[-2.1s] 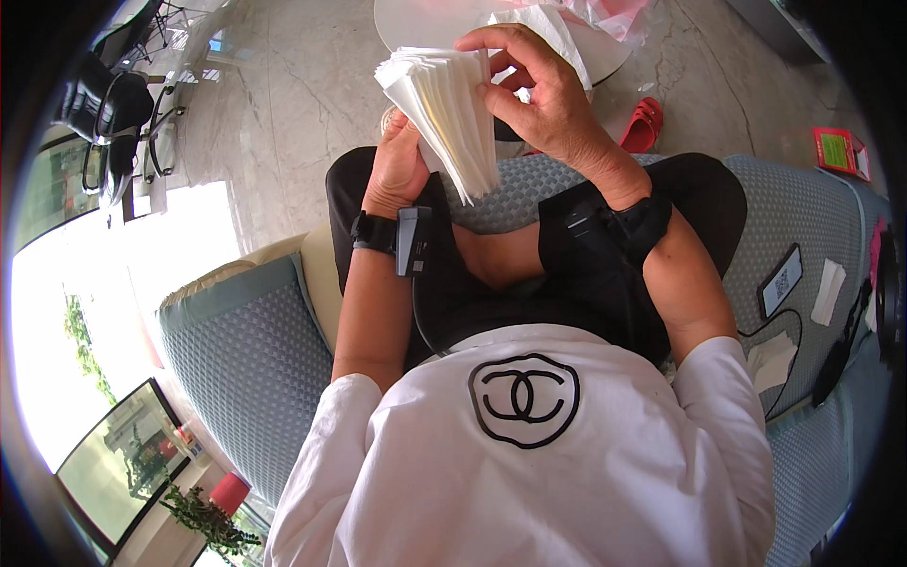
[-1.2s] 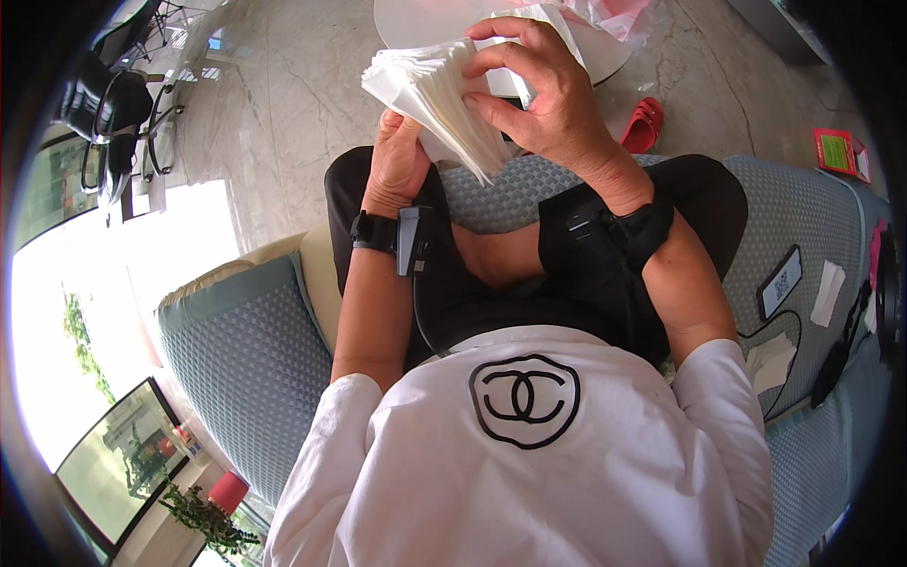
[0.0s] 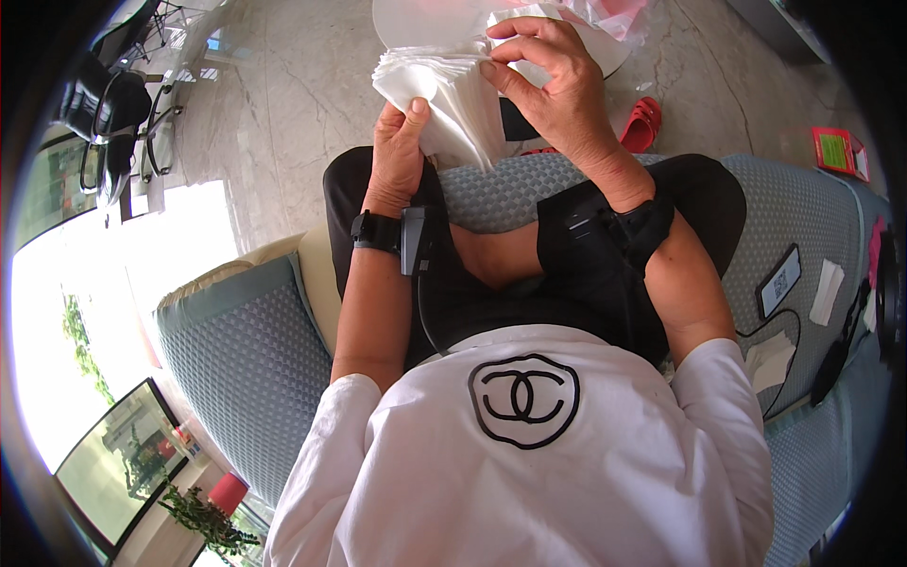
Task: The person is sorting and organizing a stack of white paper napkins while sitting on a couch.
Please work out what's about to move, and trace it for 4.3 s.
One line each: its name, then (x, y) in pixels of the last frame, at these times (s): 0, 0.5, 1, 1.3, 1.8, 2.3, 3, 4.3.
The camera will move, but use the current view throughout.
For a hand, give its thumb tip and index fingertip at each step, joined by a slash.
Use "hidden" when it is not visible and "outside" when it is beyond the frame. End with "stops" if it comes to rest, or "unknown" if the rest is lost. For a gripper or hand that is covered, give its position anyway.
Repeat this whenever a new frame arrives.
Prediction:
right hand: (485, 65)/(496, 56) (493, 60)/(490, 38) (481, 78)/(484, 66) (494, 70)/(498, 49) (492, 79)/(503, 63) (474, 91)/(474, 68) (481, 81)/(483, 57) (471, 100)/(483, 65)

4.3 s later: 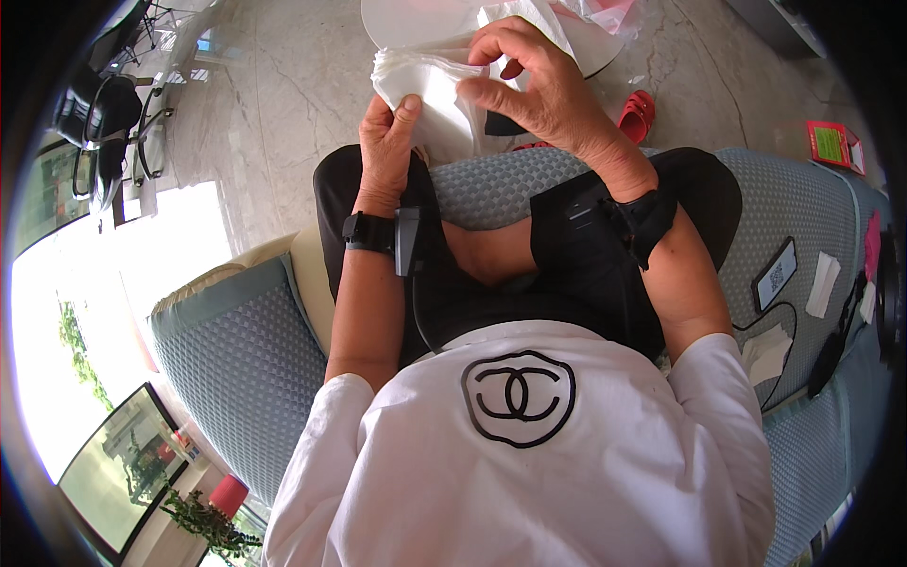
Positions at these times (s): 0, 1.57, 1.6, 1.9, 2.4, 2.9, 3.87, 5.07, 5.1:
stack of white paper napkins: (438, 96) (441, 91) (442, 91) (444, 90) (444, 91) (447, 95) (460, 110) (463, 151) (461, 148)
left hand: (412, 92)/(417, 78) (416, 94)/(419, 81) (416, 94)/(419, 81) (417, 93)/(421, 80) (420, 98)/(424, 83) (422, 95)/(424, 81) (445, 107)/(449, 99) (425, 96)/(458, 102) (421, 95)/(456, 101)
right hand: (461, 97)/(473, 61) (477, 70)/(482, 38) (482, 70)/(489, 37) (489, 60)/(497, 25) (469, 93)/(483, 13) (477, 78)/(484, 18) (460, 98)/(466, 65) (492, 47)/(457, 36) (503, 42)/(453, 39)

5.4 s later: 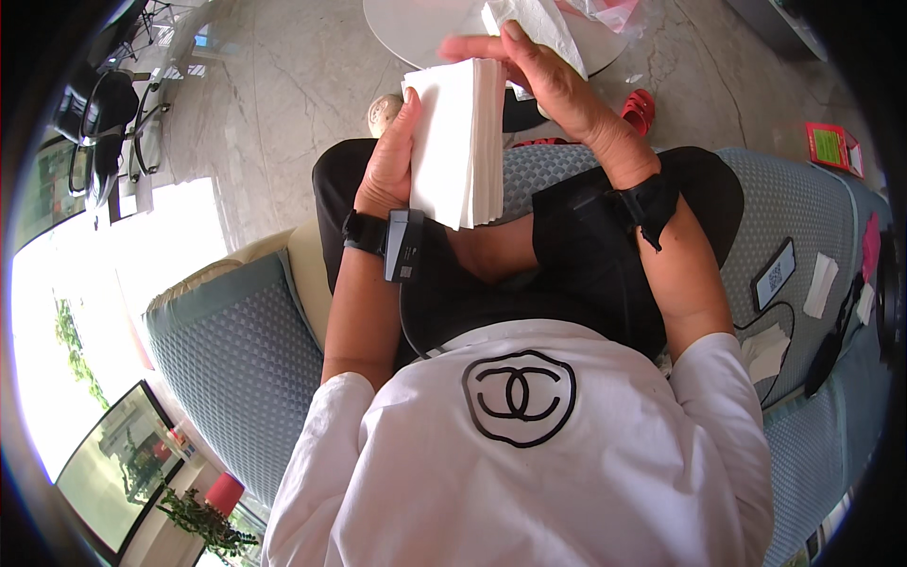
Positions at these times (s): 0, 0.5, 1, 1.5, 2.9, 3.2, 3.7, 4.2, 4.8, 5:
stack of white paper napkins: (455, 140) (451, 140) (426, 108) (438, 89) (456, 82) (455, 60) (453, 57) (447, 50) (434, 86) (441, 88)
left hand: (410, 85)/(452, 91) (411, 87)/(445, 92) (370, 85)/(401, 73) (381, 84)/(400, 63) (426, 88)/(423, 71) (424, 67)/(417, 51) (420, 55)/(412, 35) (412, 58)/(406, 43) (367, 83)/(385, 72) (374, 89)/(397, 81)
right hand: (526, 32)/(445, 47) (500, 34)/(461, 19) (466, 73)/(475, 41) (476, 87)/(482, 44) (485, 70)/(489, 22) (493, 59)/(487, 27) (490, 50)/(484, 20) (489, 51)/(492, 18) (459, 56)/(474, 34) (464, 54)/(478, 23)

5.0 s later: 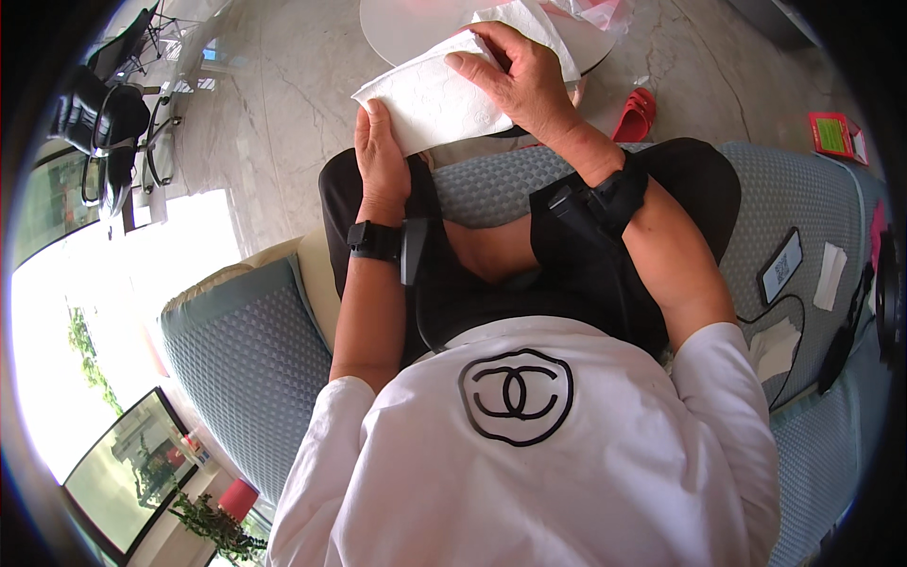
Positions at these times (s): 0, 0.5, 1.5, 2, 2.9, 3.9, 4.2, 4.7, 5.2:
stack of white paper napkins: (434, 95) (420, 95) (422, 94) (420, 95) (419, 94) (418, 87) (417, 86) (424, 87) (430, 91)
left hand: (372, 99)/(394, 90) (360, 102)/(375, 91) (358, 104)/(373, 91) (357, 103)/(372, 90) (355, 101)/(373, 91) (364, 103)/(374, 84) (365, 103)/(373, 86) (381, 101)/(385, 82) (387, 103)/(411, 83)
right hand: (450, 61)/(463, 31) (452, 84)/(454, 11) (457, 84)/(452, 42) (460, 86)/(461, 41) (463, 84)/(466, 45) (456, 75)/(450, 31) (459, 78)/(466, 36) (471, 80)/(469, 56) (461, 89)/(453, 68)

